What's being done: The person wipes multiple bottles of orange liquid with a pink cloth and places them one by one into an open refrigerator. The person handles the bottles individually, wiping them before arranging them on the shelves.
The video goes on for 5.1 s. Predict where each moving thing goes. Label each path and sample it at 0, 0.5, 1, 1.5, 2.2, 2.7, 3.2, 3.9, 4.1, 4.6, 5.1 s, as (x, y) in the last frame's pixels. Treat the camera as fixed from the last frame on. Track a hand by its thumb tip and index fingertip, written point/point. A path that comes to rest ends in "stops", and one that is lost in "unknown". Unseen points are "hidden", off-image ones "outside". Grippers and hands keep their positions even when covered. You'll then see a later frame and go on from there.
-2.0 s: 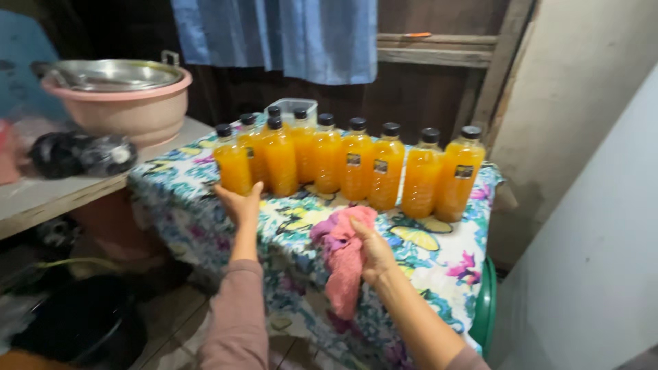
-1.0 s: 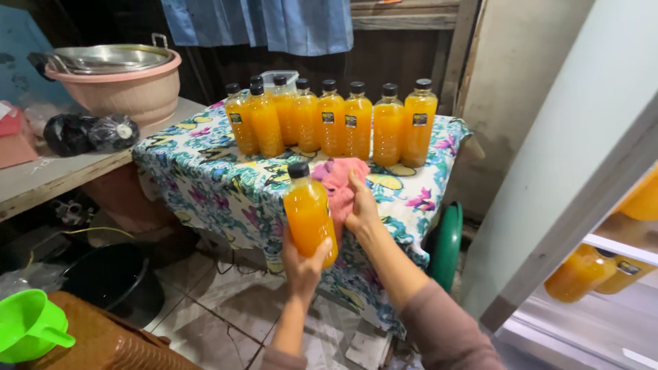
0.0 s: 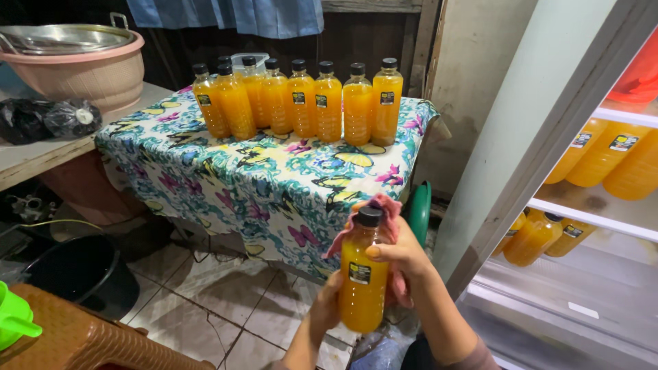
pink cloth: (389, 216) (393, 267) (368, 245) (377, 332) (379, 295) (430, 290) (492, 316) (611, 304) (613, 281) (589, 250) (592, 256)
orange juice bottle with black cap: (364, 272) (363, 273) (351, 246) (361, 260) (400, 329) (385, 292) (436, 362) (557, 317) (567, 299) (562, 264) (564, 259)
left hand: (339, 272)/(363, 257) (363, 282)/(367, 262) (365, 267)/(360, 255) (384, 275)/(350, 246) (382, 305)/(388, 285) (374, 305)/(395, 285) (439, 343)/(465, 342) (518, 266)/(493, 234) (513, 252)/(493, 223) stops
right hand: (370, 256)/(358, 209) (378, 219)/(360, 206) (377, 252)/(381, 220) (368, 267)/(353, 268) (456, 310)/(377, 275) (420, 321)/(430, 270) (484, 325)/(477, 297) (599, 285)/(610, 275) (604, 263)/(617, 256) (589, 234)/(596, 224) (604, 246)/(616, 230)

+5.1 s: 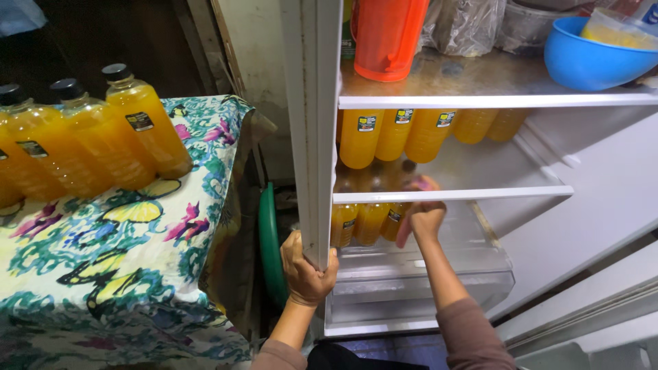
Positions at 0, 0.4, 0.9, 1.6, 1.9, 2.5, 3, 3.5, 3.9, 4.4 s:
pink cloth: (411, 211) (420, 262) (270, 312) (186, 160) (184, 155) (178, 201) (279, 348) (243, 348) (287, 342) outside
orange juice bottle with black cap: (148, 124) (148, 124) (148, 124) (148, 124) (144, 124) (138, 183) (250, 330) (241, 326) outside (280, 350)
left hand: (333, 251)/(302, 235) (338, 251)/(308, 234) (225, 297)/(213, 284) (116, 230)/(98, 220) (113, 231)/(104, 224) (100, 233)/(99, 220) (203, 362)/(190, 333) outside/(254, 322) outside/(281, 336) (270, 365)/(276, 329)
right hand: (418, 198)/(422, 181) (453, 238)/(449, 233) (292, 273)/(279, 257) (153, 102)/(189, 82) (131, 120)/(170, 75) (136, 183)/(151, 130) (245, 333)/(264, 262) outside (268, 369)/(251, 285) outside/(266, 303)

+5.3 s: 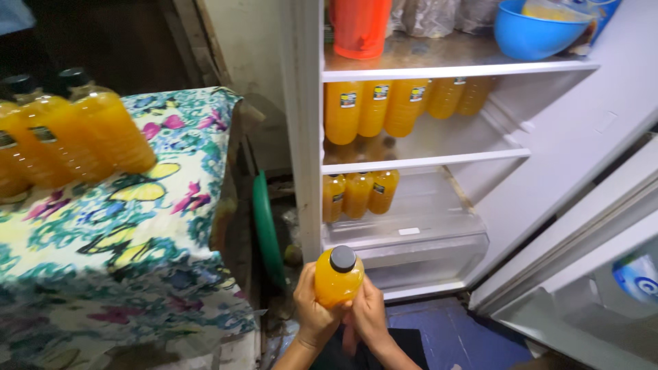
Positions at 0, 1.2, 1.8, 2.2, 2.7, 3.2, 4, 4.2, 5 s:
pink cloth: (350, 331) (431, 216) (415, 195) (416, 197) (416, 197) (412, 190) (413, 197) (417, 194) (406, 187)
orange juice bottle with black cap: (383, 189) (383, 189) (383, 189) (383, 189) (383, 189) (383, 189) (402, 184) (418, 170) hidden
orange juice bottle with black cap: (338, 279) (434, 179) (405, 151) (400, 149) hidden hidden hidden hidden hidden
left hand: (353, 299)/(330, 262) (380, 273)/(365, 240) (378, 270)/(361, 240) (377, 271)/(361, 238) (373, 269)/(367, 240) (375, 274)/(358, 243) (382, 269)/(365, 236) stops
right hand: (355, 280)/(345, 270) (416, 188)/(448, 175) (389, 175)/(412, 163) (388, 171)/(413, 155) (387, 166)/(414, 146) (402, 182)/(429, 160) (396, 192)/(417, 175) (409, 178)/(428, 173) (397, 173)/(407, 169)

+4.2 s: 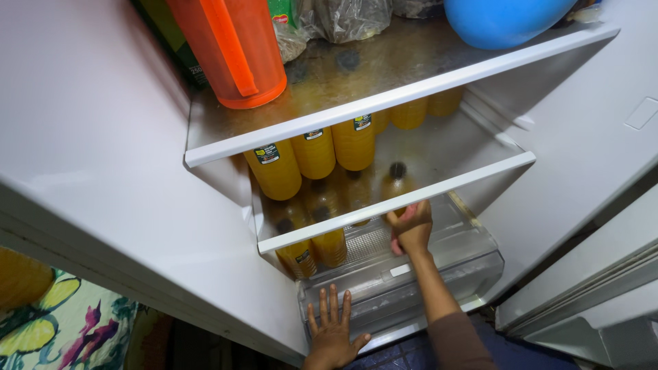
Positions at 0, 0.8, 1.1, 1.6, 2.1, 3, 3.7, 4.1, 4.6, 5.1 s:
pink cloth: (402, 228) (390, 215) (398, 235) (360, 255) (390, 247) (358, 242) (337, 278) (402, 256) (404, 241) (404, 242)
orange juice bottle with black cap: (328, 243) (328, 243) (328, 243) (325, 239) (381, 227) (380, 189) stops
orange juice bottle with black cap: (296, 255) (296, 255) (296, 255) (296, 255) (296, 255) (296, 255) (327, 251) (410, 220) (406, 204) (416, 193)
left hand: (370, 337)/(346, 292) (368, 339)/(345, 294) (368, 339)/(344, 293) (367, 336)/(344, 293) (367, 337)/(345, 291) (366, 333)/(344, 291) (365, 334)/(344, 296) (367, 335)/(345, 290) (368, 336)/(345, 292) (333, 250)/(299, 231)
right hand: (389, 210)/(411, 199) (376, 201)/(388, 192) (360, 216)/(368, 209) (314, 258)/(336, 229) (370, 240)/(392, 213) (333, 249)/(340, 238) (326, 265)/(336, 247) (406, 232)/(426, 215) (396, 224)/(421, 201) (401, 219)/(426, 199)

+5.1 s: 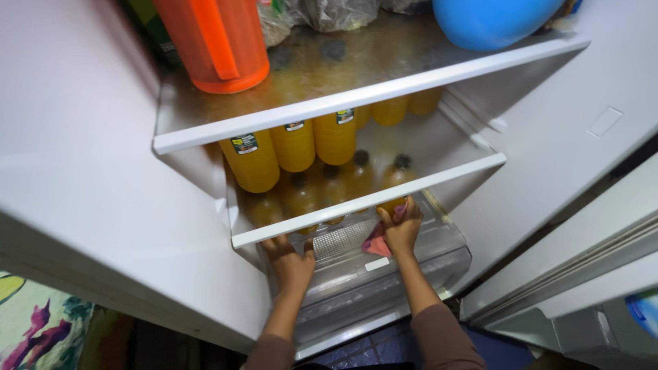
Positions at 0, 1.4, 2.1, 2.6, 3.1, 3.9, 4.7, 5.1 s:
pink cloth: (381, 236) (375, 217) (365, 231) (348, 250) stops
orange juice bottle with black cap: (396, 188) (385, 173) hidden hidden hidden hidden hidden hidden
left hand: (312, 243)/(277, 223) (325, 251)/(303, 232) (324, 249)/(300, 229) (300, 230)/(260, 232) (284, 228)/(265, 229) (278, 227)/(266, 220) (285, 233)/(270, 231) (281, 233)/(266, 232)
right hand: (379, 213)/(405, 194) (371, 184)/(375, 179) (379, 213)/(380, 205) (352, 242)/(359, 223) stops

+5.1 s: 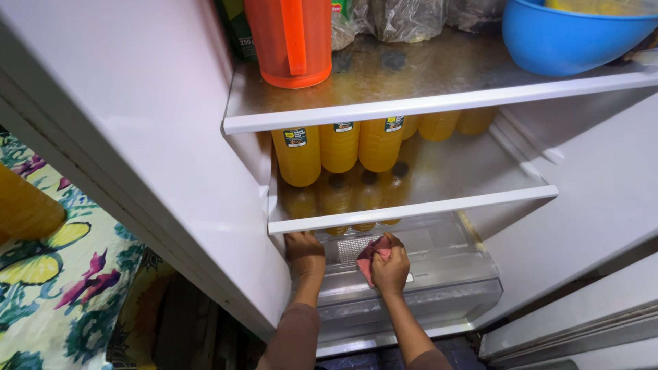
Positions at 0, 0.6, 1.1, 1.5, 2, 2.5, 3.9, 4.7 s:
pink cloth: (371, 257) (347, 254) (349, 249) (346, 265) outside (69, 298) (82, 295) outside
orange juice bottle with black cap: (25, 206) (25, 206) (25, 206) (25, 206) (25, 206) (25, 206) outside outside
left hand: (308, 232)/(294, 228) (313, 236)/(294, 223) (331, 272)/(314, 241) (312, 353)/(315, 330) outside outside outside outside
right hand: (380, 252)/(388, 234) (350, 257)/(346, 226) (354, 251)/(356, 227) (347, 270)/(350, 250) (192, 341)/(174, 341) (40, 242)/(17, 254) (60, 235)/(46, 239) outside

